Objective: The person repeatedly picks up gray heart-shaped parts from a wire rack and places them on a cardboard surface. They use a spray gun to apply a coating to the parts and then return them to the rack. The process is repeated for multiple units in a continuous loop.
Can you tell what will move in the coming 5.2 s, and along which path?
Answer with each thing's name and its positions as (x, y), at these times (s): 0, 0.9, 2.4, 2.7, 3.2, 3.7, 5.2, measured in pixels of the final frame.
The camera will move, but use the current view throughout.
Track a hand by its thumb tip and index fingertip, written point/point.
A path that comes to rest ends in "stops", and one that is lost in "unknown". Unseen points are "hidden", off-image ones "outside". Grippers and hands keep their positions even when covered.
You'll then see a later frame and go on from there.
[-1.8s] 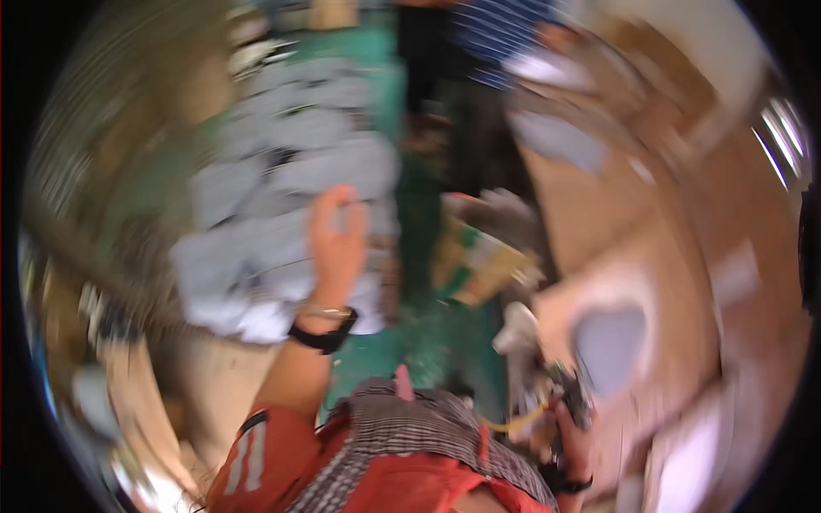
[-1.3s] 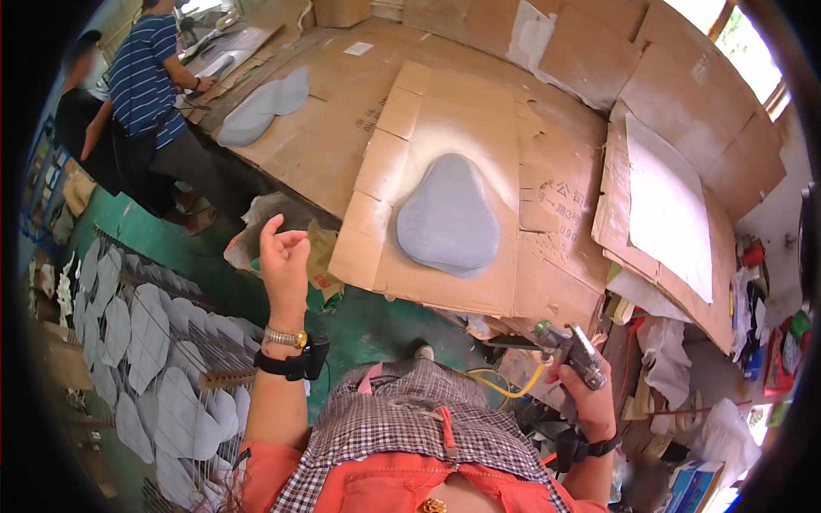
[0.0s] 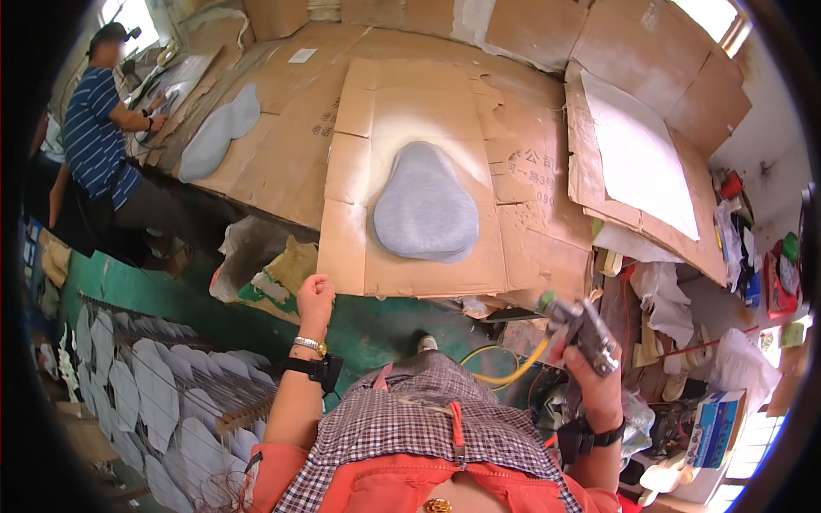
metal spray gun: (585, 333) (600, 320) (603, 304) (587, 333) (585, 366) (596, 363) (592, 390)
gray heart-shaped fabric piece: (425, 203) (425, 204) (435, 184) (416, 111) (261, 245) (259, 258) (265, 253)
left hand: (331, 287)/(328, 279) (377, 246)/(373, 236) (411, 191)/(404, 170) (351, 113)/(342, 99) (223, 247)/(214, 233) (223, 264)/(213, 245) (224, 270)/(214, 253)
right hand: (566, 349)/(572, 315) (580, 336)/(583, 305) (589, 321)/(589, 290) (576, 355)/(578, 318) (567, 387)/(570, 347) (576, 375)/(584, 350) (571, 409)/(586, 370)

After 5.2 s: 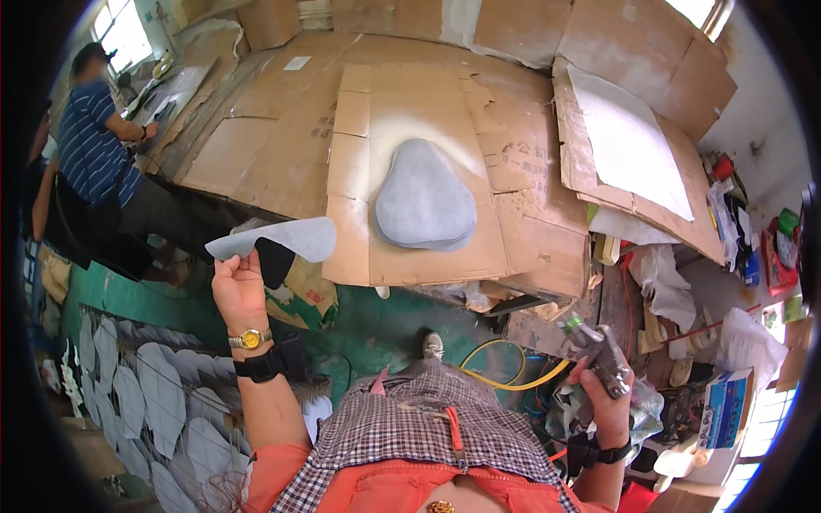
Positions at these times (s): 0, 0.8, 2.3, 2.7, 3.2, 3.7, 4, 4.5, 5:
metal spray gun: (602, 354) (517, 320) (577, 309) (604, 302) (585, 264) (527, 249) (481, 245) (510, 242) (568, 262)
gray heart-shaped fabric piece: (276, 241) (216, 294) outside stops
gray heart-shaped fabric piece: (425, 196) (425, 196) (425, 196) (425, 194) (434, 170) (331, 219) (167, 308) (207, 461) (207, 461)
left hand: (235, 258)/(225, 241) (175, 327)/(160, 311) (334, 261)/(333, 256) (385, 242)/(382, 236) (411, 171)/(411, 170) (269, 218)/(273, 206) (159, 400)/(148, 389) outside (235, 331)/(218, 325)
right hand: (583, 373)/(594, 336) (509, 338)/(505, 322) (562, 326)/(561, 304) (593, 316)/(591, 291) (575, 279)/(575, 269) (521, 272)/(517, 258) (486, 267)/(476, 261) (522, 264)/(507, 252) (557, 280)/(556, 261)

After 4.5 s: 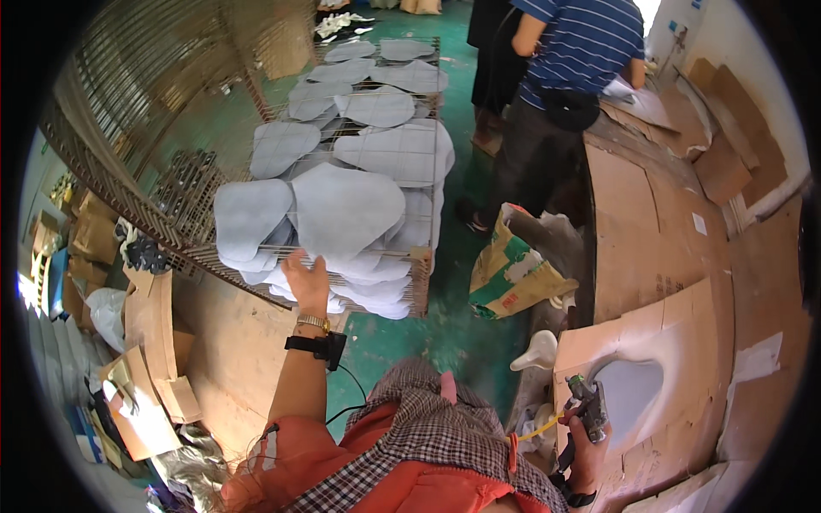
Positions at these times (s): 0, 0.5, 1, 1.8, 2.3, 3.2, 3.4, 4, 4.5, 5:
metal spray gun: (589, 407) (573, 462) (522, 505) (520, 479) (547, 483) (533, 509) (556, 505) outside (554, 482) (565, 402)
gray heart-shaped fabric piece: (629, 398) (629, 398) (629, 398) (629, 398) (629, 398) (629, 398) (629, 398) (628, 353) (675, 310) (539, 200)
left hand: (319, 260)/(304, 250) (482, 218)/(483, 204) (527, 271)/(535, 259) (509, 269)/(515, 258) (525, 293)/(530, 288) (563, 329)/(568, 321) (565, 330)/(569, 325) (574, 330)/(573, 319) (658, 302)/(665, 293) (561, 223)/(569, 208)
right hand: (573, 419)/(581, 407) (558, 455)/(572, 454) (509, 492)/(526, 495) (507, 465)/(526, 465) (538, 468)/(558, 471) (518, 496)/(546, 497) (541, 493)/(563, 495) (527, 506)/(545, 507) (541, 475)/(557, 474) (546, 408)/(551, 403)

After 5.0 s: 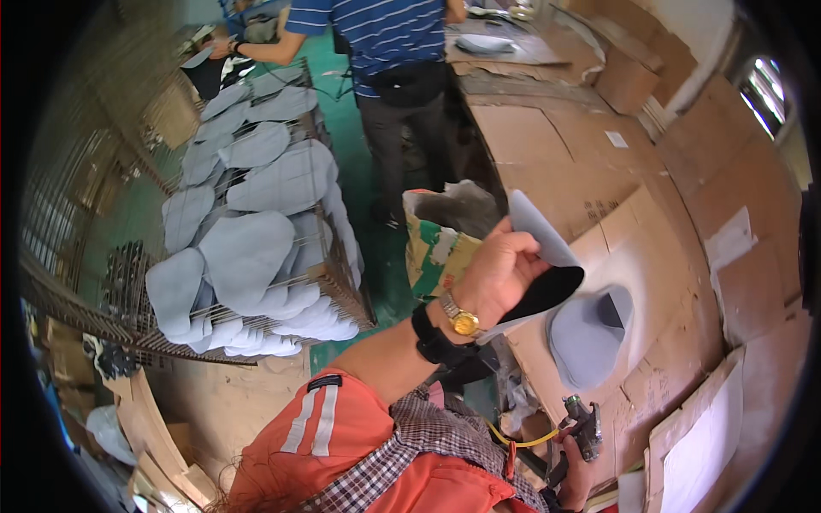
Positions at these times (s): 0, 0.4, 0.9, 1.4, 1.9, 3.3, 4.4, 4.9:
metal spray gun: (584, 426) (553, 402) (560, 417) (589, 503) (591, 498) (601, 508) (603, 508) (620, 508)
gray heart-shaped fabric piece: (539, 263) (323, 93) (289, 172) stops
left hand: (538, 241)/(542, 215) (302, 95)/(289, 91) (345, 177)/(351, 182) (475, 248)/(475, 245) (487, 278)/(486, 270) (531, 301)/(533, 296) (547, 315)/(550, 305) (548, 320)/(551, 309)
right hand: (566, 439)/(569, 431) (538, 416)/(540, 406) (541, 429)/(551, 412) (577, 499)/(593, 488) (573, 497)/(594, 482) (585, 506)/(610, 490) outside/(610, 495) (605, 511)/(625, 495)

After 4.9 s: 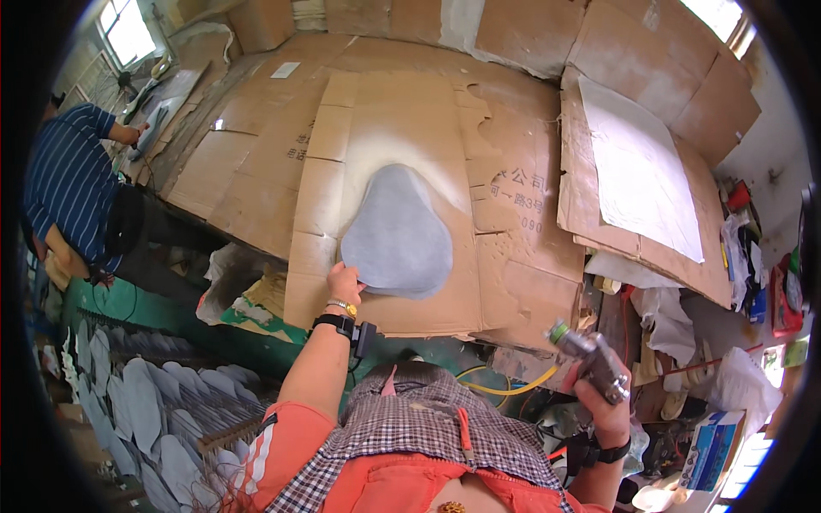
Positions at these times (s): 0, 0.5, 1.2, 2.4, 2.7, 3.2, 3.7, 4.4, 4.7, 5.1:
metal spray gun: (594, 362) (577, 356) (384, 361) (265, 418) (337, 395) (523, 413) (526, 407) (527, 413) (555, 404) (567, 407)
gray heart-shaped fabric piece: (396, 235) (405, 184) (142, 339) (156, 492) (118, 411) stops
left hand: (357, 270)/(352, 257) (371, 179)/(370, 155) (102, 385)/(81, 354) (157, 509)/(164, 506) (153, 478)/(145, 463) (226, 362)/(229, 340) (255, 349)/(255, 329) (271, 348)/(270, 332) (269, 349)/(268, 336) (305, 310)/(304, 301)
right hand: (576, 387)/(585, 343) (559, 378)/(567, 340) (391, 382)/(371, 360) (281, 440)/(261, 413) (341, 421)/(327, 383) (503, 432)/(515, 394) (500, 422)/(509, 389) (498, 427)/(510, 396) (531, 415)/(540, 393) (537, 426)/(554, 383)

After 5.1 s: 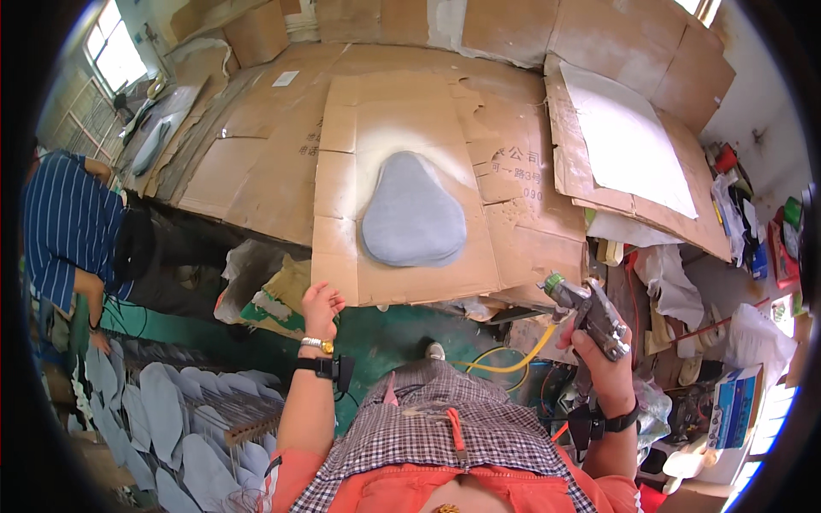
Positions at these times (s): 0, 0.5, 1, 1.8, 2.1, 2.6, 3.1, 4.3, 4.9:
metal spray gun: (595, 315) (585, 310) (602, 290) (603, 268) (587, 282) (604, 316) (592, 318) (585, 355) (608, 350)
gray heart-shaped fabric piece: (413, 212) (413, 212) (413, 212) (414, 204) (409, 118) (270, 225) (264, 281) (277, 288) (280, 291)
left hand: (330, 288)/(328, 281) (364, 258)/(360, 250) (369, 255)/(365, 248) (388, 230)/(381, 219) (382, 116)/(373, 105) (241, 246)/(229, 223) (229, 291)/(217, 271) (231, 291)/(224, 271) (238, 283)/(231, 264)
right hand: (573, 336)/(579, 298) (569, 333)/(568, 295) (584, 314)/(587, 277) (591, 285)/(591, 258) (577, 302)/(574, 271) (592, 337)/(590, 302) (573, 337)/(579, 305) (567, 377)/(570, 334) (587, 374)/(591, 334)

